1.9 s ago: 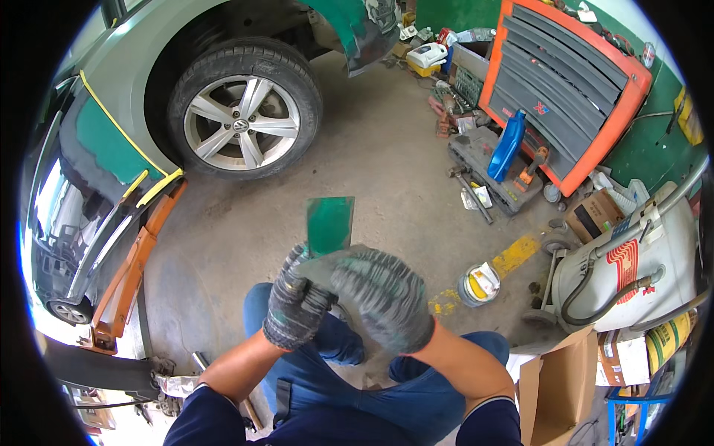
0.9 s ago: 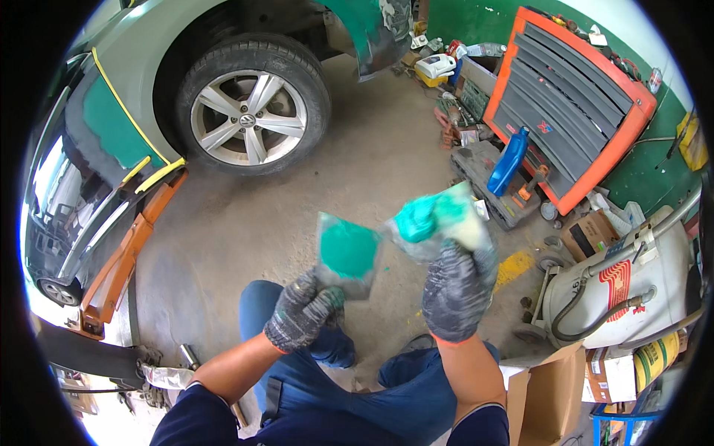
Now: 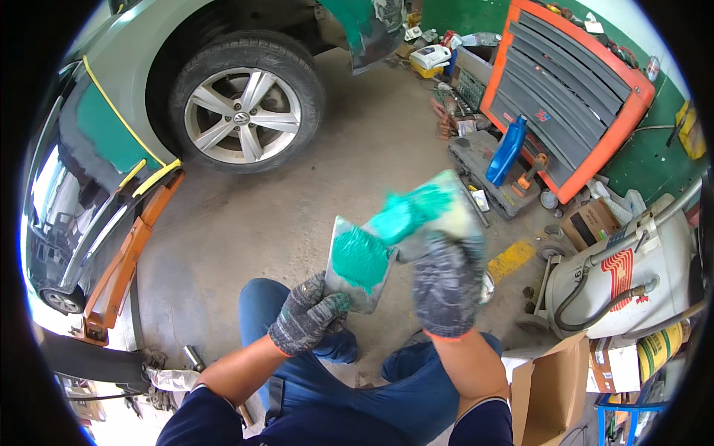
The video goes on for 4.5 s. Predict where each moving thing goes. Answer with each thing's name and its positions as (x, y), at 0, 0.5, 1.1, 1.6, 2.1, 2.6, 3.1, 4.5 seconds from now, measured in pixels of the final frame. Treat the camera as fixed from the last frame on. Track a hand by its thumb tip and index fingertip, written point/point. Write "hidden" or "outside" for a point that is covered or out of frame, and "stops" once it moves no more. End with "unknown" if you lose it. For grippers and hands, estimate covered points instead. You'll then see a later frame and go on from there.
metal putty knife with green filler: (359, 263) (345, 227) (341, 263) (321, 243) (335, 256) (339, 254) (355, 271) (290, 256)
wide rectangular filler spreader: (424, 214) (342, 260) (372, 242) (378, 239) (375, 248) (367, 252) (399, 229) (344, 255)
left hand: (342, 296)/(349, 288) (340, 303)/(343, 274) (333, 292)/(331, 282) (337, 288)/(337, 270) (337, 297)/(344, 282) (347, 297)/(353, 275) (343, 292)/(349, 284) (296, 275)/(304, 294)
right hand: (435, 235)/(431, 215) (350, 302)/(331, 284) (384, 261)/(373, 241) (391, 236)/(392, 213) (391, 244)/(392, 218) (384, 248)/(382, 224) (406, 255)/(411, 231) (361, 252)/(347, 237)

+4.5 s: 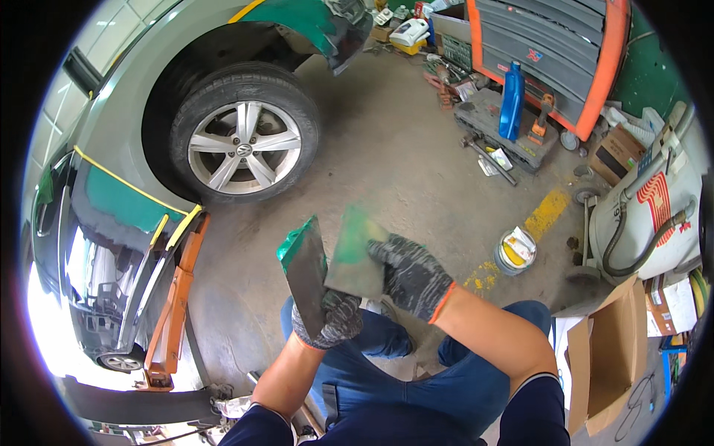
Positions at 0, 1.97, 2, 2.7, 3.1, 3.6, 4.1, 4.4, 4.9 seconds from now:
metal putty knife with green filler: (305, 268) (334, 249) (341, 253) (341, 234) (353, 261) (352, 266) (361, 266) (355, 259) (307, 238)
wide rectangular filler spreader: (359, 253) (380, 225) (411, 206) (345, 262) (408, 201) (348, 249) (408, 201) (374, 225) (325, 270)
left hand: (314, 284)/(326, 300) (340, 290)/(341, 279) (340, 290)/(341, 282) (353, 308)/(353, 287) (348, 297)/(350, 287) (356, 303)/(356, 286) (356, 302)/(360, 294) (350, 299)/(353, 285) (325, 290)/(326, 272)
right hand: (374, 246)/(360, 235) (397, 251)/(384, 231) (408, 236)/(399, 212) (366, 301)/(338, 290) (416, 220)/(408, 194) (372, 280)/(346, 262) (419, 222)/(415, 197) (391, 249)/(371, 229) (369, 281)/(347, 261)

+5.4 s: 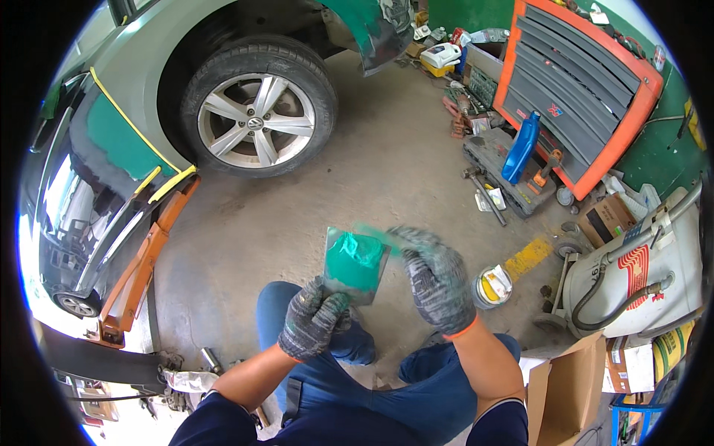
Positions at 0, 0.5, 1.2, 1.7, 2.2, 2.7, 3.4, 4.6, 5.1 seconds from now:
metal putty knife with green filler: (355, 264) (324, 232) (357, 233) (359, 264) (343, 229) (362, 259) (366, 267) (333, 250) (337, 252)
wide rectangular filler spreader: (390, 240) (376, 253) (357, 264) (393, 239) (347, 272) (419, 233) (402, 234) (414, 234) (397, 246)
left hand: (343, 301)/(349, 289) (331, 283)/(336, 268) (353, 309)/(359, 285) (351, 297)/(354, 291) (341, 289)/(344, 271) (349, 297)/(354, 286) (353, 299)/(358, 290) (336, 283)/(344, 270) (347, 295)/(353, 282)
right hand: (404, 255)/(395, 231) (394, 281)/(390, 257) (366, 307)/(344, 291) (407, 255)/(400, 230) (366, 300)/(347, 289) (401, 255)/(392, 226) (411, 254)/(406, 235) (429, 233)/(420, 218) (411, 241)/(411, 225)

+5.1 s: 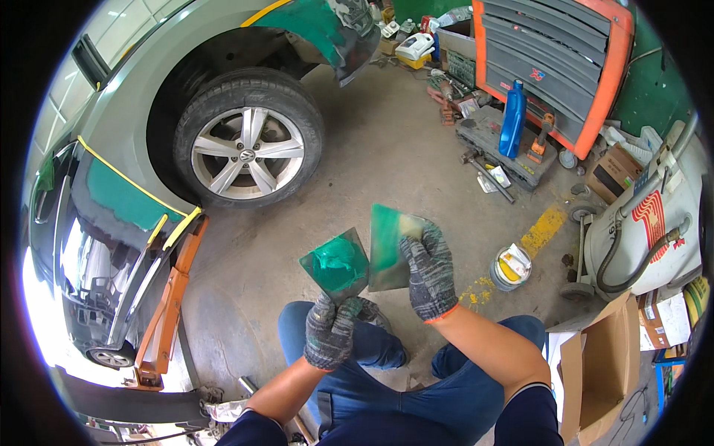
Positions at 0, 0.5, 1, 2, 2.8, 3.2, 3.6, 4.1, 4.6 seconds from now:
metal putty knife with green filler: (337, 264) (367, 277) (343, 252) (369, 279) (352, 272) (397, 297) (355, 268) (350, 264) (360, 275)
wide rectangular filler spreader: (393, 248) (394, 254) (408, 234) (435, 212) (390, 251) (398, 267) (359, 260) (423, 227) (365, 250)
left hand: (354, 303)/(358, 290) (370, 314)/(371, 292) (353, 301)/(354, 276) (362, 306)/(368, 296) (348, 300)/(357, 291) (383, 323)/(391, 316) (361, 312)/(366, 290) (351, 305)/(355, 293) (361, 316)/(366, 299)
right hand: (406, 240)/(404, 224) (407, 243)/(404, 225) (421, 228)/(414, 215) (455, 222)/(459, 210) (404, 240)/(400, 219) (393, 285)/(375, 272) (381, 286)/(359, 268) (418, 252)/(419, 230) (383, 282)/(366, 265)

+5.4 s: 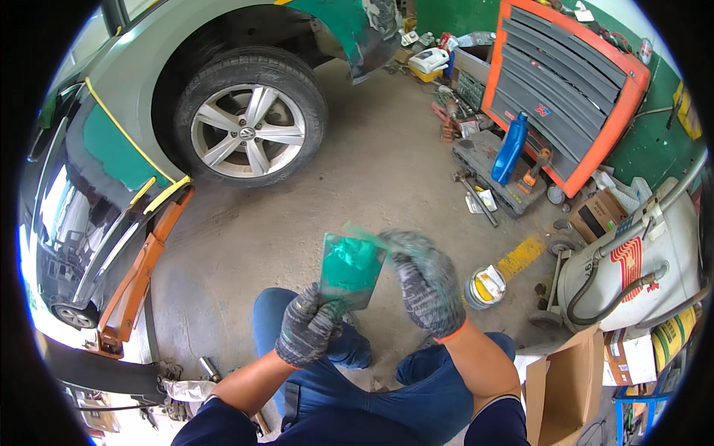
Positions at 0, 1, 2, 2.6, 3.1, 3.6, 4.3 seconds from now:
metal putty knife with green filler: (350, 270) (355, 265) (352, 242) (348, 273) (332, 242) (351, 271) (357, 278)
wide rectangular filler spreader: (379, 241) (370, 240) (351, 264) (373, 257) (333, 280) (379, 239) (393, 231)
left hand: (338, 309)/(344, 294) (350, 306)/(355, 293) (344, 312)/(354, 293) (338, 309)/(341, 294) (330, 298)/(333, 273) (338, 307)/(344, 296) (344, 311)/(348, 303)
right hand: (393, 256)/(383, 236) (381, 276)/(368, 245) (364, 304)/(346, 285) (382, 267)/(374, 245) (357, 305)/(334, 288) (396, 256)/(384, 235) (405, 252)/(398, 229)

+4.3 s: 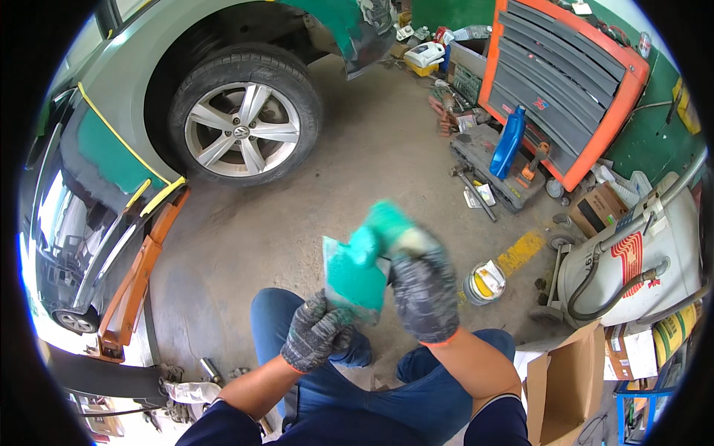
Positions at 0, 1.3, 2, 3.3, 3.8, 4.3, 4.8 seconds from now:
metal putty knife with green filler: (355, 279) (340, 242) (344, 286) (341, 275) (334, 258) (342, 263) (343, 262)
wide rectangular filler spreader: (390, 231) (339, 276) (360, 251) (383, 256) (396, 244) (371, 262) (373, 261)
left hand: (342, 312)/(346, 304) (339, 315)/(338, 286) (342, 315)/(347, 295) (353, 314)/(357, 307) (339, 307)/(343, 286) (352, 315)/(359, 288) (358, 309)/(367, 281)
right hand: (404, 252)/(396, 229) (350, 318)/(327, 302) (371, 290)/(353, 264) (395, 251)/(394, 230) (408, 239)/(402, 221) (388, 251)/(385, 234) (389, 252)/(385, 235)

